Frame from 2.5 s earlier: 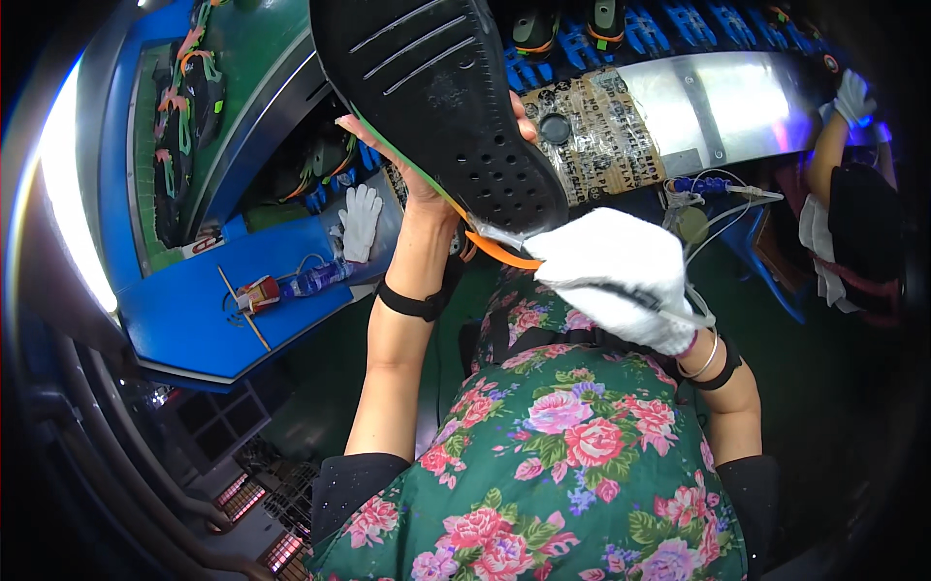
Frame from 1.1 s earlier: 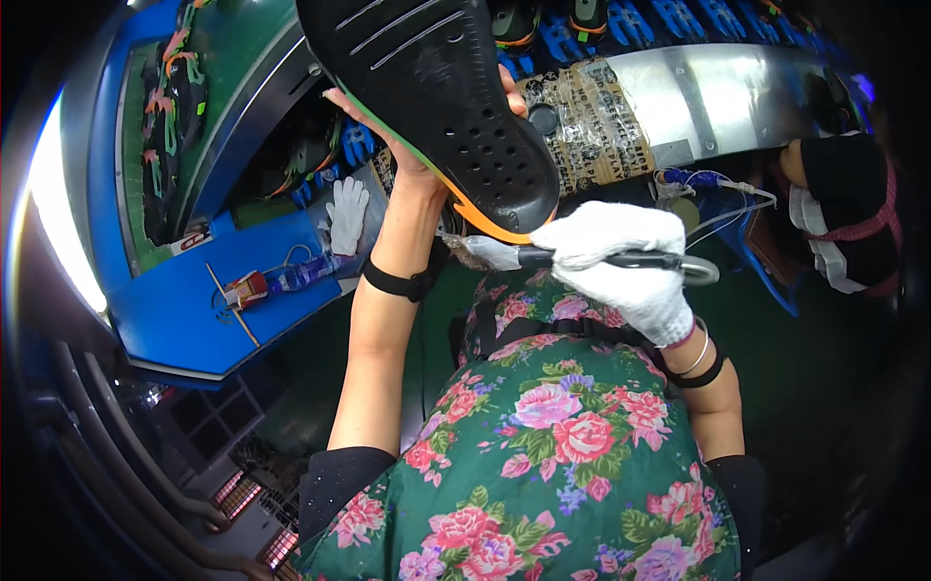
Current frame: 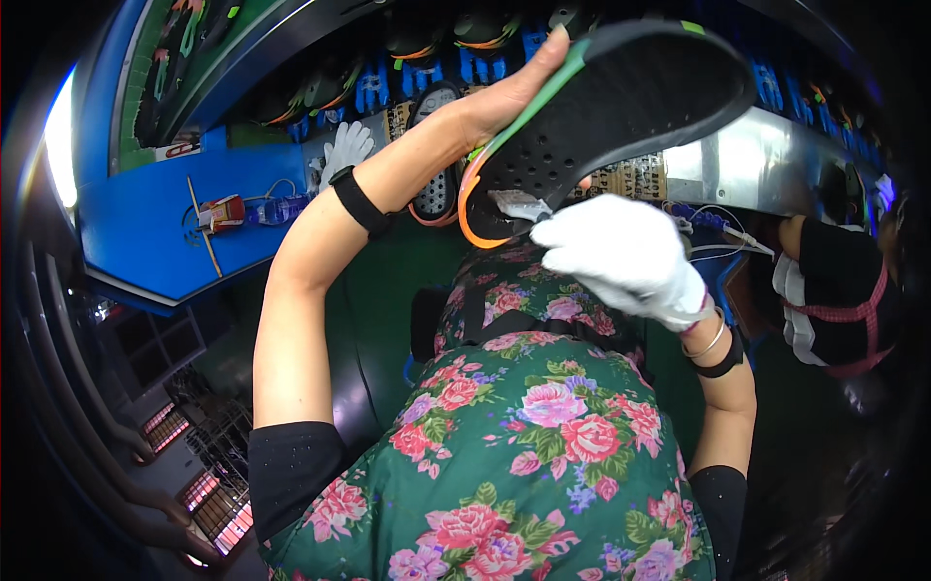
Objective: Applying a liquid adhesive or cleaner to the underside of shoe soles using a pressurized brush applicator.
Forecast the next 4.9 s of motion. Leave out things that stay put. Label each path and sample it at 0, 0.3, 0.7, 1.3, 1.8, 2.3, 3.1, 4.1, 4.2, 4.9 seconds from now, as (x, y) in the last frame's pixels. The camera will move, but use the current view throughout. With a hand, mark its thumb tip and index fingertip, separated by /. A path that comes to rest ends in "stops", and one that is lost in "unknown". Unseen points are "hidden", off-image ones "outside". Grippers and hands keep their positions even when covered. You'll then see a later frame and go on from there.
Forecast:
brush applicator with hose: (585, 232) (598, 247) (652, 197) (689, 224) (684, 151) (677, 159) (644, 197) (603, 256) (593, 283) (603, 255)
black sole with orange-green trim: (596, 116) (575, 115) (569, 141) (598, 134) (623, 140) (594, 118) (572, 63) (580, 60) (572, 73) (633, 80)
left hand: (557, 28)/(608, 83) (531, 40)/(600, 89) (557, 139)/(592, 142) (520, 152)/(601, 145) (547, 147)/(626, 157) (530, 130)/(609, 138) (513, 65)/(639, 77) (476, 45)/(616, 61) (476, 44)/(609, 64) (545, 55)/(598, 75)
right hand: (573, 260)/(547, 257) (578, 262)/(565, 252) (636, 201)/(634, 185) (665, 224)/(670, 211) (661, 184)/(649, 142) (661, 184)/(662, 154) (617, 232)/(614, 205) (583, 280)/(575, 263) (583, 297)/(577, 280) (598, 273)/(587, 255)

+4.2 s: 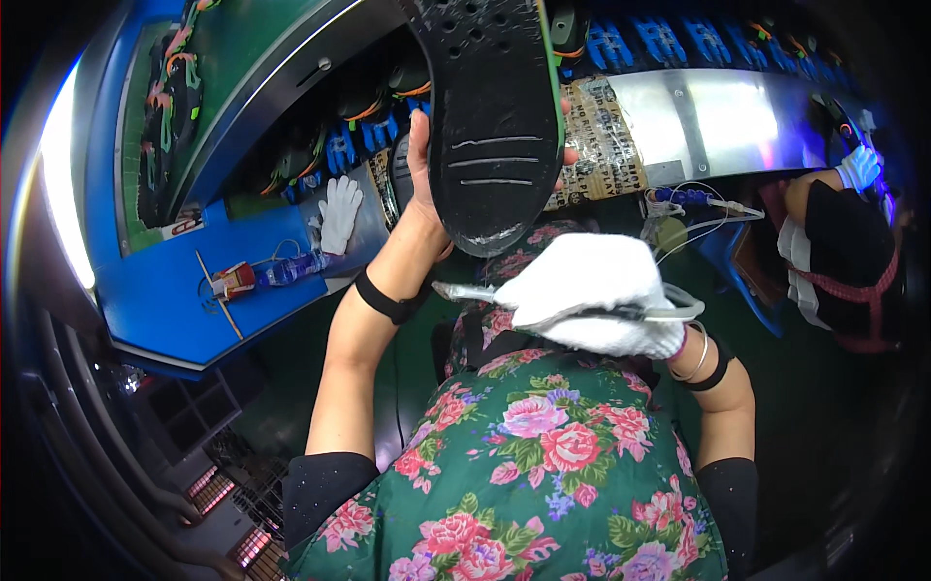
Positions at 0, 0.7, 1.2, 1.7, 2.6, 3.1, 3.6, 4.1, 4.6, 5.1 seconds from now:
brush applicator with hose: (541, 305) (548, 276) (606, 108) (627, 152) (652, 207) (686, 174) (581, 180) (568, 162) (545, 137) (506, 197)
black sole with orange-green trim: (492, 102) (559, 88) (530, 135) (229, 84) hidden hidden hidden hidden hidden hidden
black sole with orange-green trim: hidden hidden hidden hidden hidden outside (515, 231) (511, 190) (517, 186) (500, 158)
left hand: (392, 105)/(531, 79) (467, 90)/(526, 93) (462, 143)/(537, 135) (184, 129)/(230, 46) unknown
right hand: (537, 319)/(522, 306) (549, 293)/(527, 280) (592, 144)/(577, 124) (619, 155)/(617, 132) (648, 200)/(653, 186) (681, 180)/(682, 157) (562, 194)/(558, 161) (545, 170)/(539, 132) (532, 182)/(519, 142) (514, 219)/(497, 199)

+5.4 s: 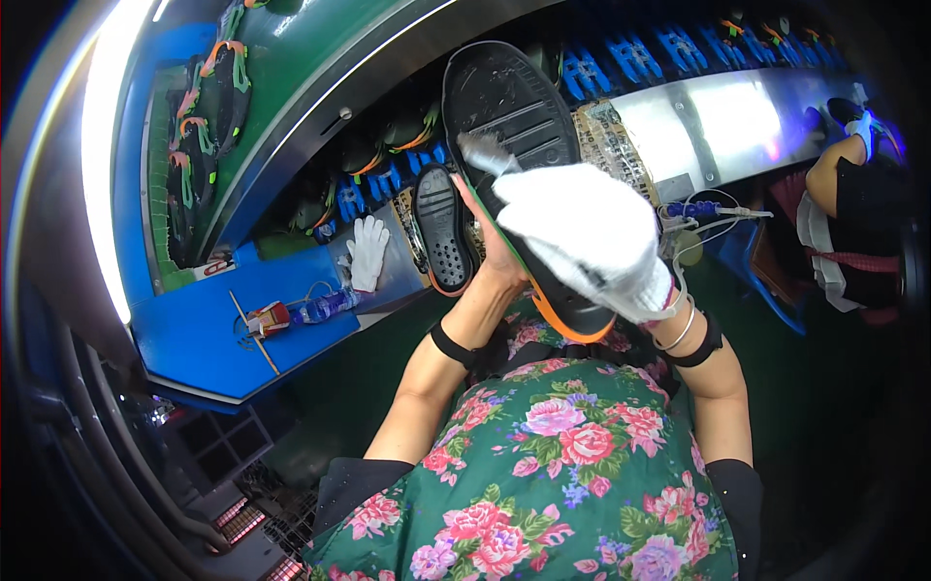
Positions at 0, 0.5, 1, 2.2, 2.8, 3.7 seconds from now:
brush applicator with hose: (545, 211) (565, 233) (561, 271) (581, 290) (555, 294) (601, 279)
black sole with orange-green trim: (524, 189) (506, 175) (481, 146) (463, 148) (471, 138) (510, 145)
left hand: (450, 192)/(533, 161) (425, 171)/(540, 152) (397, 163)/(527, 131) (386, 154)/(509, 138) (352, 155)/(503, 106) (385, 123)/(538, 78)
right hand: (536, 241)/(517, 215) (561, 255)/(538, 228) (549, 287)/(528, 274) (573, 294)/(570, 285) (552, 319)/(544, 310) (592, 296)/(585, 288)

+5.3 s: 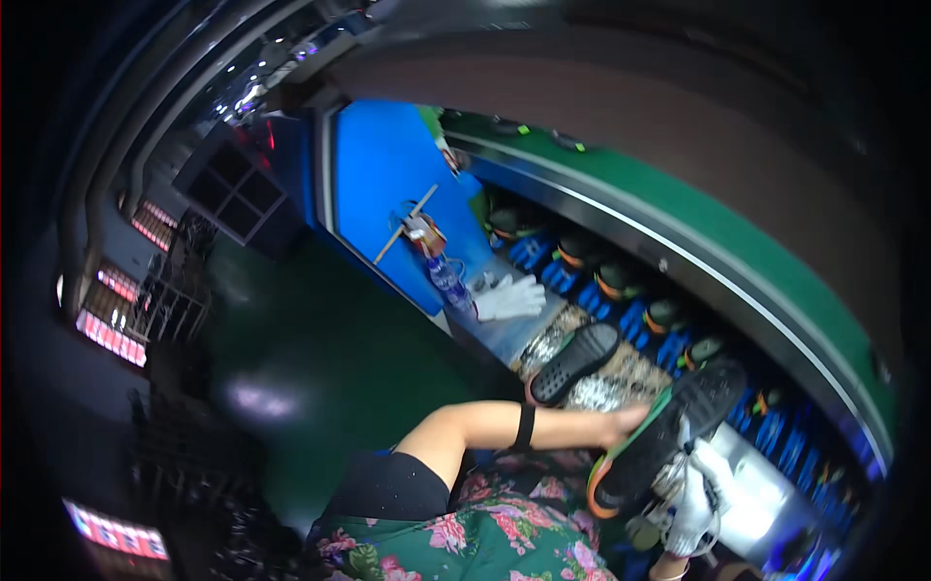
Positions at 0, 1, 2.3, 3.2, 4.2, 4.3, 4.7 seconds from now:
brush applicator with hose: (695, 465) (698, 464) (692, 459) (679, 488) (647, 505) (664, 494) (650, 498)
black sole with orange-green trim: (665, 433) (670, 419) (683, 392) (698, 375) (716, 418) (724, 426) (719, 403)
left hand: (672, 406)/(677, 440) (635, 402)/(670, 432) (655, 368)/(699, 404) (673, 344)/(735, 389) (702, 375)/(709, 399) (704, 382)/(711, 403) (702, 367)/(713, 394)
right hand: (691, 472)/(695, 465) (680, 473)/(689, 463) (666, 470)/(680, 448) (657, 492)/(667, 481) (632, 514)/(642, 500) (636, 509)/(645, 493) (642, 498)/(650, 492)

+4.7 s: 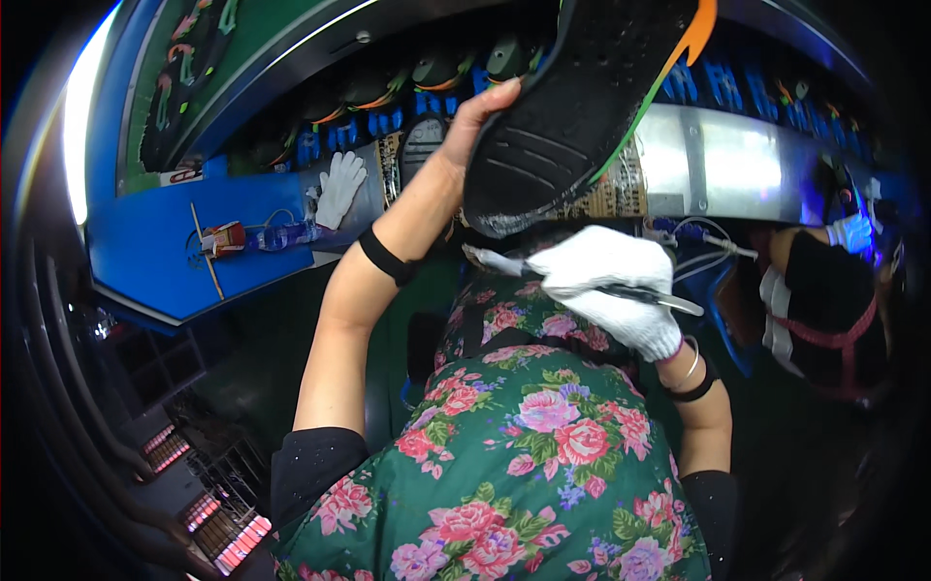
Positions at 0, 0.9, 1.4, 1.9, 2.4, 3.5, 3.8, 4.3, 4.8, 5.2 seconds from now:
brush applicator with hose: (570, 280) (640, 183) (621, 205) (656, 232) (682, 193) (611, 162) (565, 194) (589, 168) (571, 198) (558, 239)
black sole with orange-green trim: (582, 102) (272, 35) hidden hidden hidden hidden hidden hidden hidden hidden
black sole with orange-green trim: hidden hidden hidden hidden (454, 107) (541, 195) (565, 189) (557, 162) (578, 157) (553, 145)
left hand: (514, 83)/(568, 97) (227, 61)/outside outside outside (310, 41)/(323, 23) (451, 162)/(568, 152) (471, 169)/(576, 160) (472, 150)/(558, 129) (470, 145)/(569, 140) (460, 134)/(574, 145)
right hand: (562, 285)/(562, 274) (627, 187)/(631, 167) (604, 206)/(607, 188) (639, 226)/(646, 210) (683, 213)/(680, 187) (590, 181)/(580, 143) (561, 232)/(548, 188) (578, 230)/(576, 172) (561, 238)/(554, 189) (552, 249)/(533, 228)

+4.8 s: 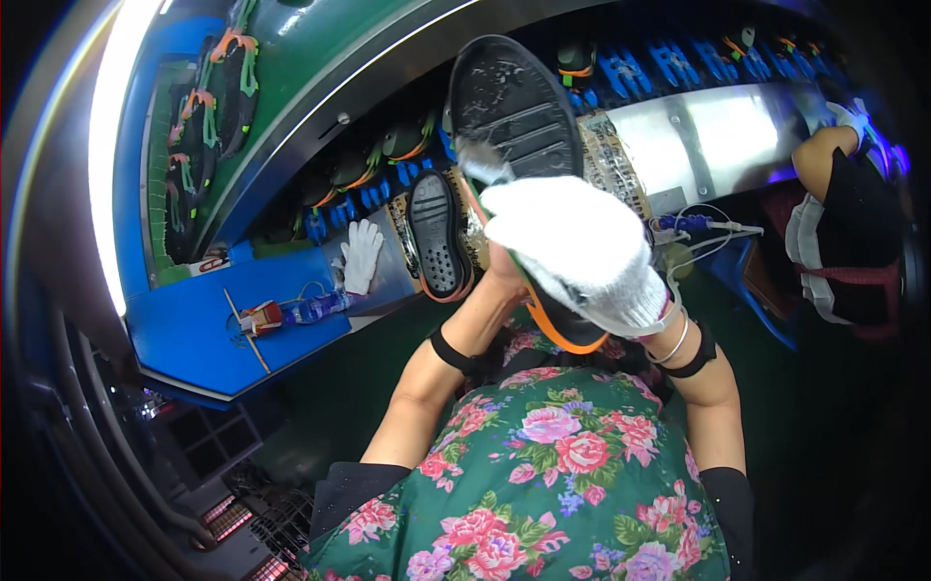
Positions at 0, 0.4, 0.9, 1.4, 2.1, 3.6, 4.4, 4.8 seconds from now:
brush applicator with hose: (538, 225) (535, 265) (552, 250) (556, 284) (586, 272) (600, 289) (586, 303) (580, 290)
black sole with orange-green trim: (527, 189) (506, 184) (483, 175) (466, 149) (465, 131) (473, 132) (537, 157) (566, 160)
left hand: (450, 197)/(540, 166) (443, 188)/(545, 171) (414, 178)/(534, 170) (381, 169)/(512, 138) (367, 151)/(505, 115) (400, 143)/(523, 123) (431, 112)/(560, 119) (480, 108)/(561, 128)
right hand: (541, 264)/(518, 223) (534, 275)/(507, 262) (543, 281)/(519, 265) (547, 299)/(526, 284) (575, 291)/(566, 276) (595, 297)/(595, 285) (577, 330)/(564, 315) (569, 323)/(552, 319)

